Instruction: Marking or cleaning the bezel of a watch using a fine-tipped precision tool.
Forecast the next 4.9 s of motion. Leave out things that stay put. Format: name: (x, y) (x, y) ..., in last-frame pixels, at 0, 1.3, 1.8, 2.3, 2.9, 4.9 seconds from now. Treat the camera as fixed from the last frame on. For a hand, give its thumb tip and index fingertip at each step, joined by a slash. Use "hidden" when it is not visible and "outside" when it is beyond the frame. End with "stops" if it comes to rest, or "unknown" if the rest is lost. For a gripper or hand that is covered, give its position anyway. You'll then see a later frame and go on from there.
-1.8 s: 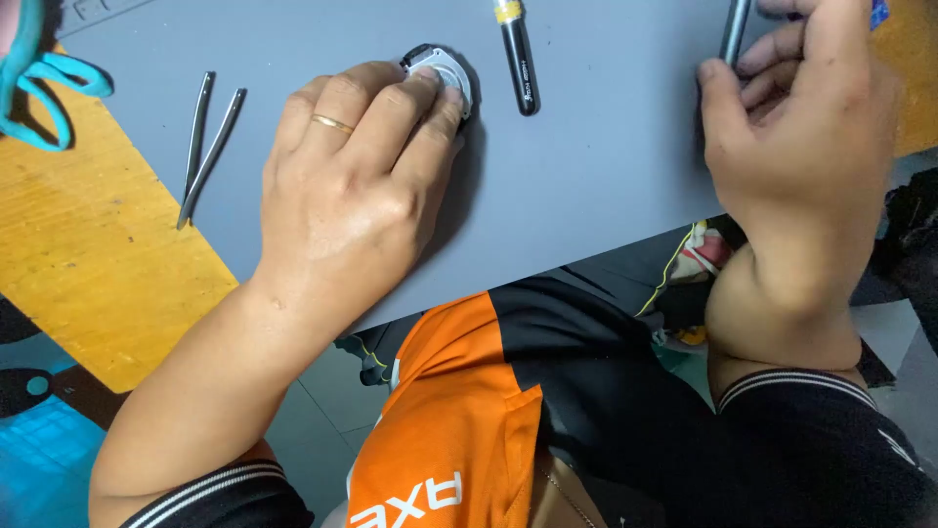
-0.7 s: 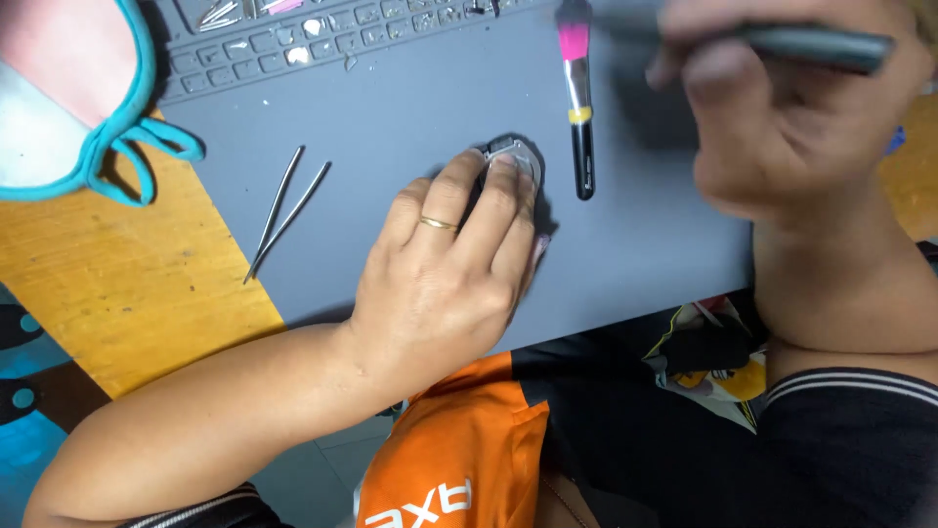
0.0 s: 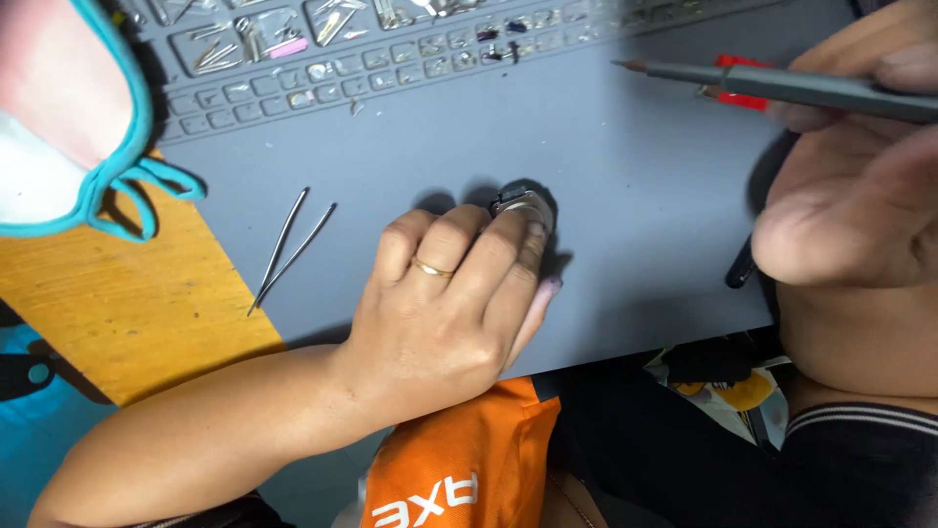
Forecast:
black watch case with steel back: (523, 214) (494, 255) (494, 255) (494, 255) (494, 255) (523, 220)
grey precision screwdriver: (806, 89) (700, 198) (726, 177) (674, 290) (670, 297) hidden
left hand: (553, 275)/(536, 233) (484, 206)/(459, 142) (479, 210)/(491, 181) (437, 196)/(476, 213) (449, 196)/(479, 215) (520, 276)/(533, 244)
right hand: outside/(867, 75) (835, 279)/(769, 191) (832, 232)/(785, 172) (722, 279)/(765, 314) (705, 324)/(721, 324) unknown

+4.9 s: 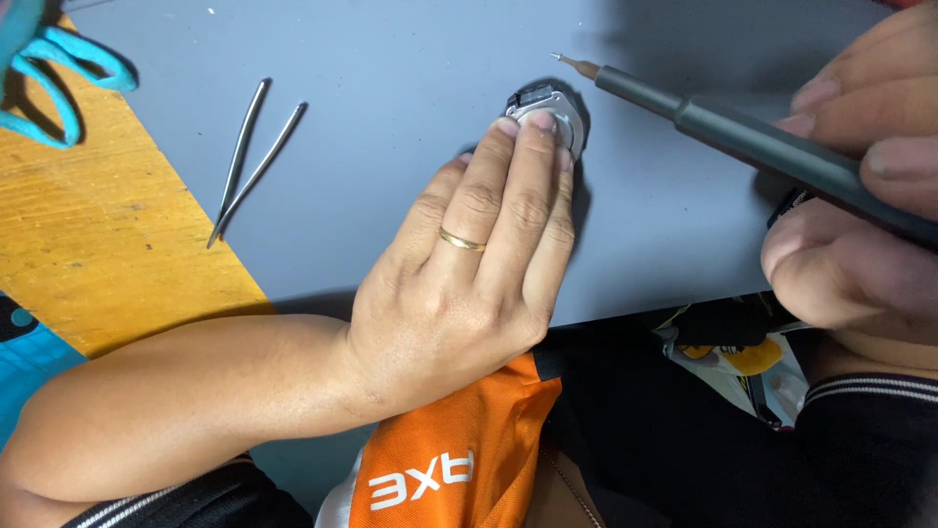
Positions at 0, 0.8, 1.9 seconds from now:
grey precision screwdriver: hidden (784, 130) (766, 110)
left hand: (541, 190)/(560, 151) (547, 169)/(573, 148) (530, 158)/(557, 123)

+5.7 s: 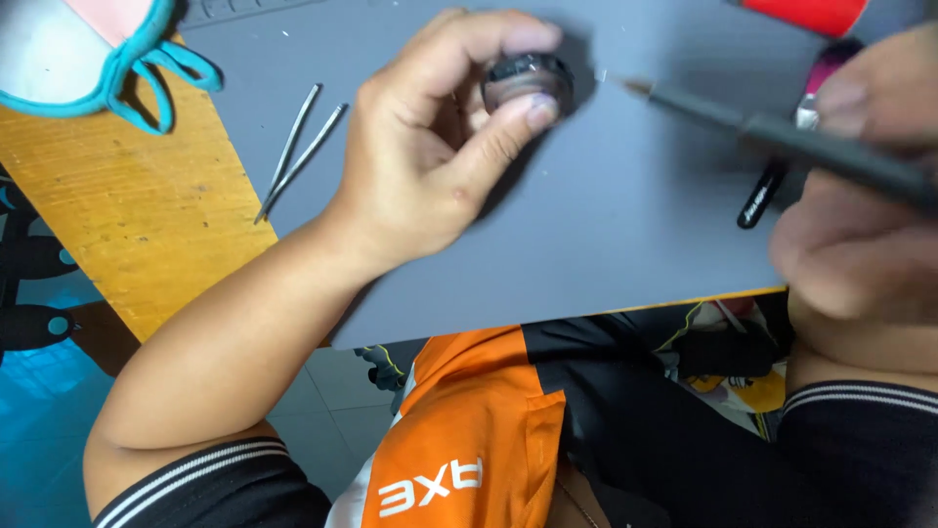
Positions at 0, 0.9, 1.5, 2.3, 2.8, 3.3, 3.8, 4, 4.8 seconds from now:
grey precision screwdriver: (799, 142) (692, 235) (685, 226) (695, 223) (698, 221) (697, 220) (698, 223) (689, 222) (686, 214)
right hand: (810, 155)/(851, 203) (696, 288)/(707, 253) (693, 291)/(707, 248) (696, 296)/(721, 247) (693, 292)/(722, 249) (689, 290)/(719, 244) (699, 314)/(724, 245) (678, 289)/(715, 236) (679, 251)/(721, 251)

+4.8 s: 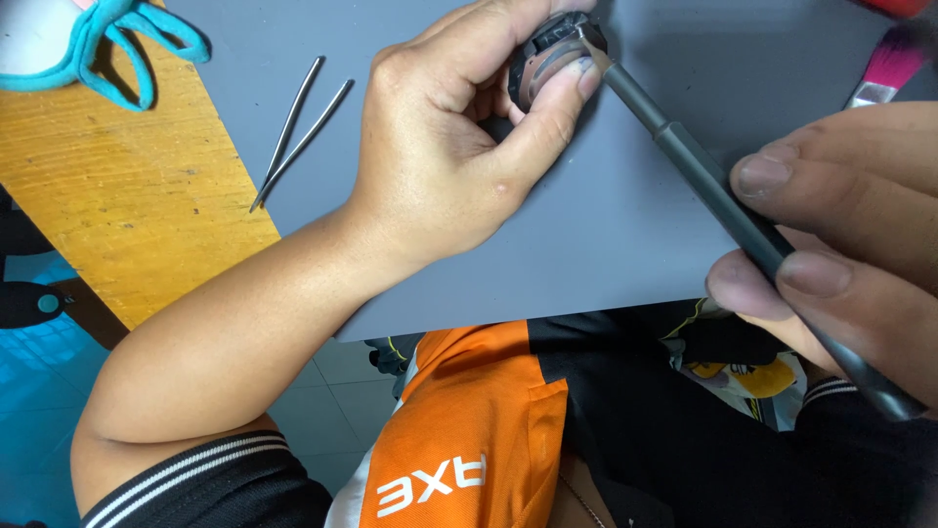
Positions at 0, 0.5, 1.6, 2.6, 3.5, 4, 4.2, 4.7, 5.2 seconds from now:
black watch case with steel back: (555, 59) (557, 57) (560, 61) (533, 61) (516, 52) stops
grey precision screwdriver: (740, 217) (750, 214) (769, 208) (768, 155) (766, 115) (765, 88) (765, 98) (759, 100) (747, 114)
left hand: (583, 69)/(590, 16) (583, 69)/(586, 17) (577, 69)/(595, 7) (542, 52)/outside (526, 52)/(532, 29) (526, 50)/(528, 37) (530, 47)/(521, 53) (532, 48)/(509, 72) (532, 42)/(497, 85)
right hand: (723, 256)/(789, 266) (740, 263)/(799, 271) (767, 279)/(795, 227) (769, 234)/(827, 156) unknown

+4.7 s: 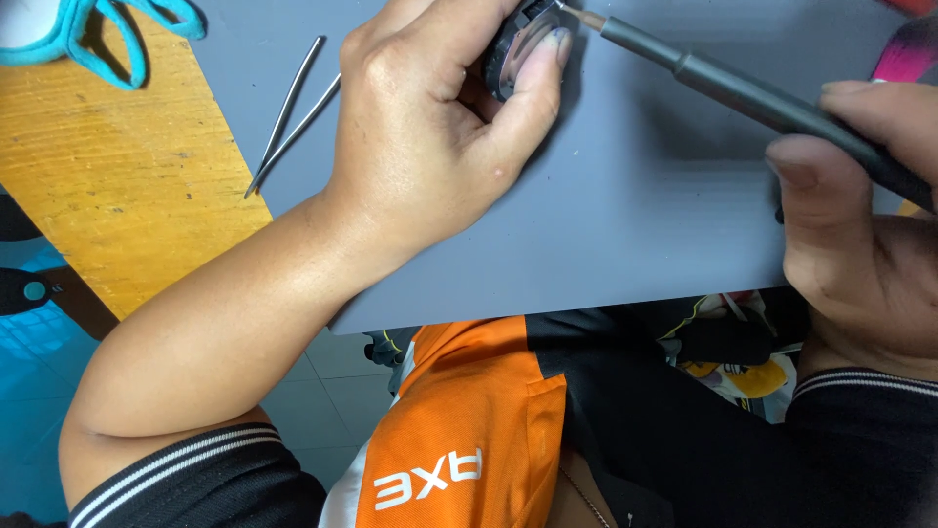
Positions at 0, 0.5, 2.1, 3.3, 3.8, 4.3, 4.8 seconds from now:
grey precision screwdriver: (762, 101) (750, 115) (751, 113) (739, 111) (734, 109) (730, 116) (735, 106)
left hand: (540, 42)/(516, 66) (542, 36)/(505, 79) (531, 49)/(527, 43) (533, 58)/(503, 79) (532, 55)/(492, 85) stops
right hand: (794, 140)/(831, 100) (771, 171)/(807, 101) (806, 176)/(818, 101) (716, 126)/(753, 98) (712, 127)/(737, 82) (699, 123)/(746, 75) (720, 121)/(759, 43)

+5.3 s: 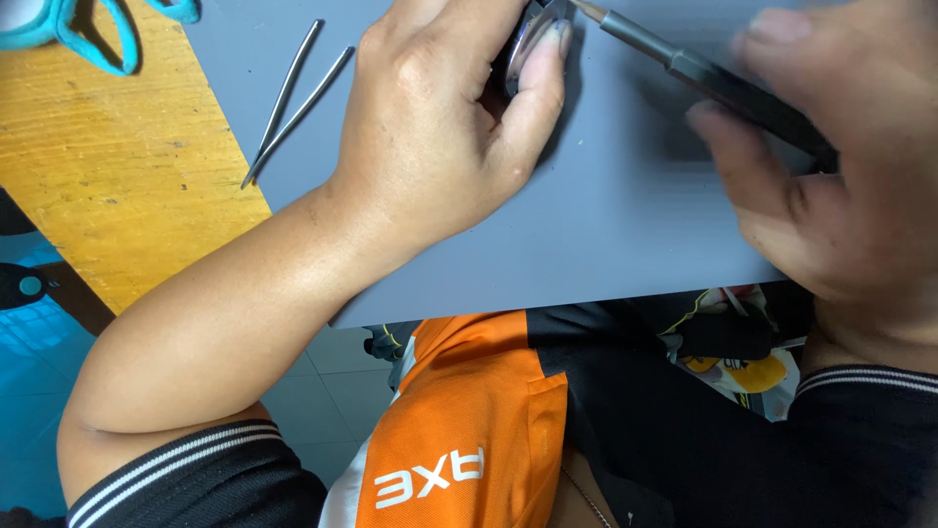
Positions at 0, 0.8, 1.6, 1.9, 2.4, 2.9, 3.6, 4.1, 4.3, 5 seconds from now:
black watch case with steel back: (533, 43) (535, 46) (532, 45) (535, 46) (536, 47) (519, 27) (581, 96) (560, 109) (502, 138) (504, 150)
grey precision screwdriver: (744, 97) (746, 97) (738, 91) (735, 92) (731, 94) (734, 7) outside outside outside (847, 91)
left hand: (540, 39)/(498, 71) (538, 39)/(501, 74) (538, 39)/(498, 71) (543, 38)/(498, 75) (542, 42)/(502, 69) (540, 8)/(489, 64) (607, 121)/(639, 43) (598, 118)/(634, 60) (555, 20)/(523, 95) (578, 43)/(599, 63)
right hand: (712, 100)/(748, 46) (719, 102)/(763, 31) (719, 94)/(736, 38) (686, 90)/(718, 95) (685, 99)/(710, 80) (781, 51)/(761, 27) outside unknown

